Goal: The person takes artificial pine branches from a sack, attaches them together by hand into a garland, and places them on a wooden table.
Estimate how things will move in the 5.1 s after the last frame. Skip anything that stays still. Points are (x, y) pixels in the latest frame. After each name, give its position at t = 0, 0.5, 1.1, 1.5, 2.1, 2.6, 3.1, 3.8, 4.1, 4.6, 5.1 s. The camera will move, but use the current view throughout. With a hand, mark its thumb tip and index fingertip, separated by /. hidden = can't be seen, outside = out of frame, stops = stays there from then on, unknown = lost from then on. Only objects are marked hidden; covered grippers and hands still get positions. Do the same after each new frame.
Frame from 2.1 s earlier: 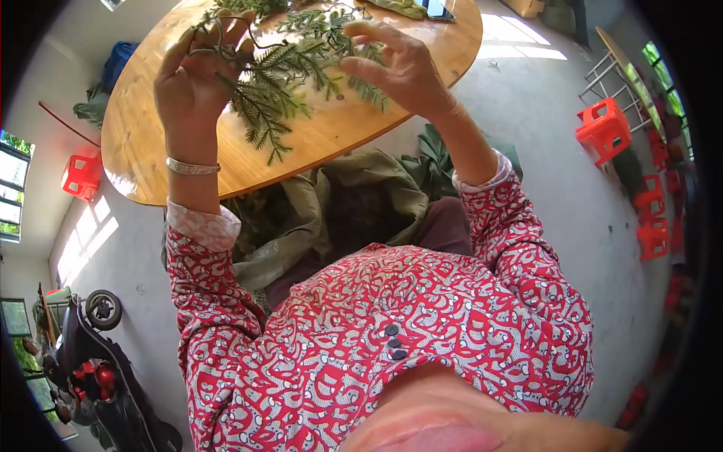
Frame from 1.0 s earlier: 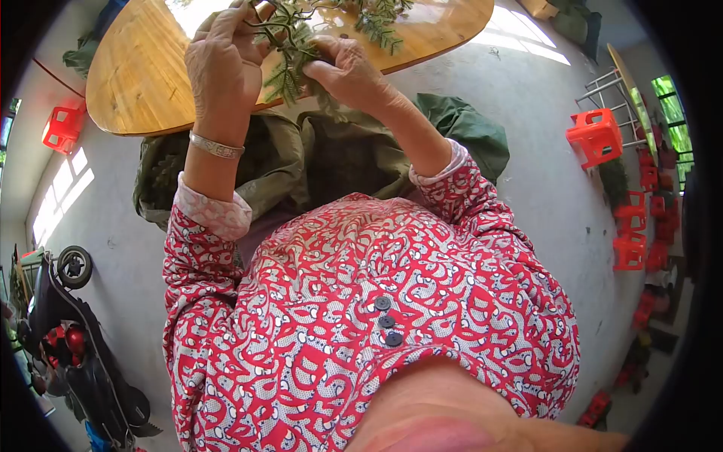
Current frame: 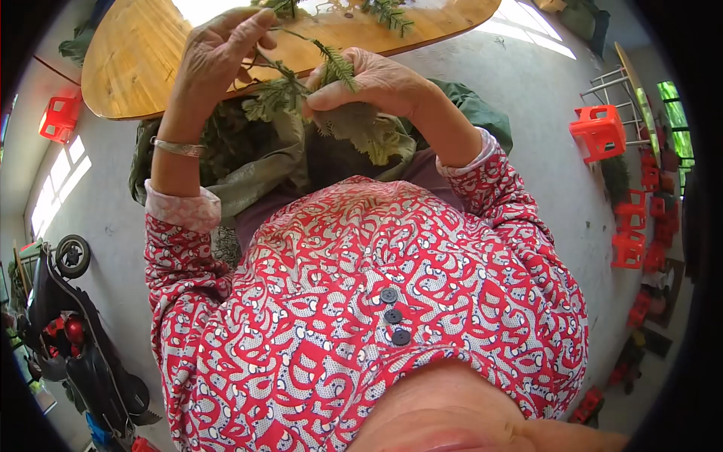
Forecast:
artificial pine branch with wire stem: (303, 86) (293, 145) (282, 176) (255, 259) (188, 240) (205, 162) (246, 144) (316, 199) (209, 212) hidden hidden
left hand: (263, 20)/(269, 26) (281, 157)/(291, 128) (279, 202)/(286, 187) (262, 270)/(264, 271) (153, 200)/(172, 199) (166, 155)/(184, 132) (228, 142)/(241, 115) (315, 217)/(302, 222) (219, 209)/(220, 230) (225, 283)/(212, 270) (190, 209)/(202, 207)
right hand: (313, 105)/(309, 113) (307, 162)/(307, 166) (294, 185)/(299, 189) (374, 210)/(381, 206) (213, 122)/(205, 107) (258, 169)/(270, 170) (256, 166)/(245, 147) (339, 218)/(335, 210) (411, 154)/(428, 160) (369, 140)/(371, 121) (370, 139)/(367, 133)

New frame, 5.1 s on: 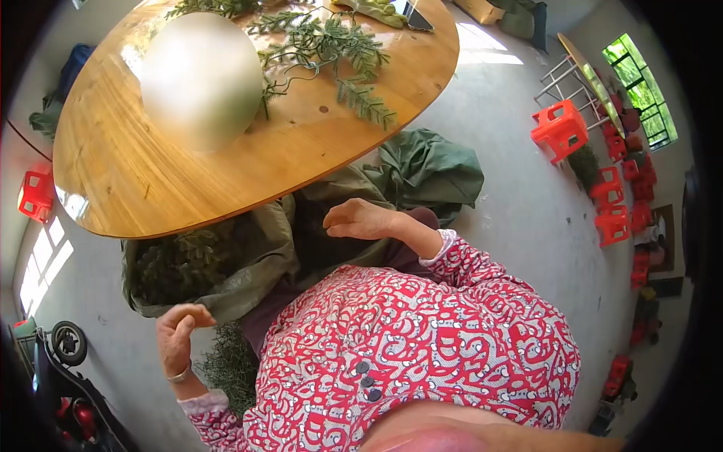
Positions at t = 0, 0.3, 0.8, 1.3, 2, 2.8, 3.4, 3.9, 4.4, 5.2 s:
artificial pine branch with wire stem: (282, 62) (282, 62) (265, 84) (243, 122) (156, 149) (216, 189) (224, 176) (237, 179) (233, 173) (258, 278)
artificial pine branch cluster: (345, 56) (345, 56) (338, 47) (334, 56) (313, 69) (282, 115) (318, 123) stops
left hand: (194, 315)/(203, 312) (287, 100)/(294, 88) (263, 99)/(265, 95) (216, 91)/(224, 94) (118, 108)/(130, 114) (192, 128)/(218, 121) (183, 136)/(201, 126) (200, 139)/(214, 132) (202, 146)/(213, 144) (251, 280)/(258, 282)
right hand: (333, 233)/(330, 226) (337, 240)/(333, 236) (296, 84)/(284, 68) (282, 81)/(283, 61) (299, 70)/(310, 48) (256, 125)/(258, 111) (256, 171)/(252, 162) (238, 177)/(242, 168) (250, 218)/(253, 207) (269, 275)/(272, 265)

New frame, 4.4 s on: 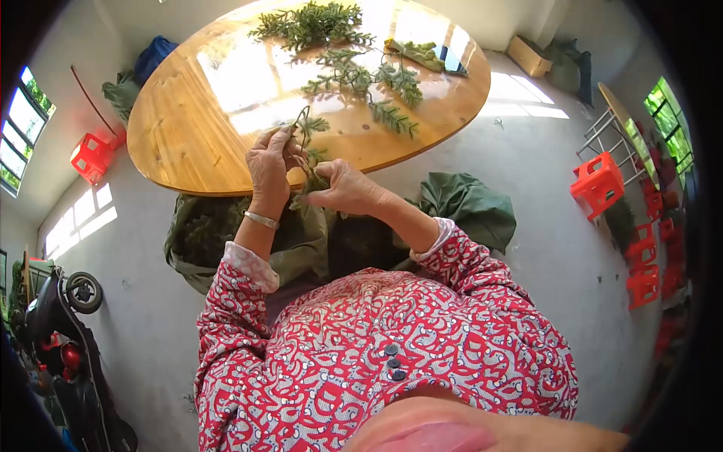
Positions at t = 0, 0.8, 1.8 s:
artificial pine branch with wire stem: (305, 158) (312, 245) (187, 321)
left hand: (282, 129)/(292, 130) (304, 246)/(310, 249) (149, 292)/(158, 290)
right hand: (312, 199)/(315, 192) (323, 242)/(325, 239) (229, 244)/(236, 233)

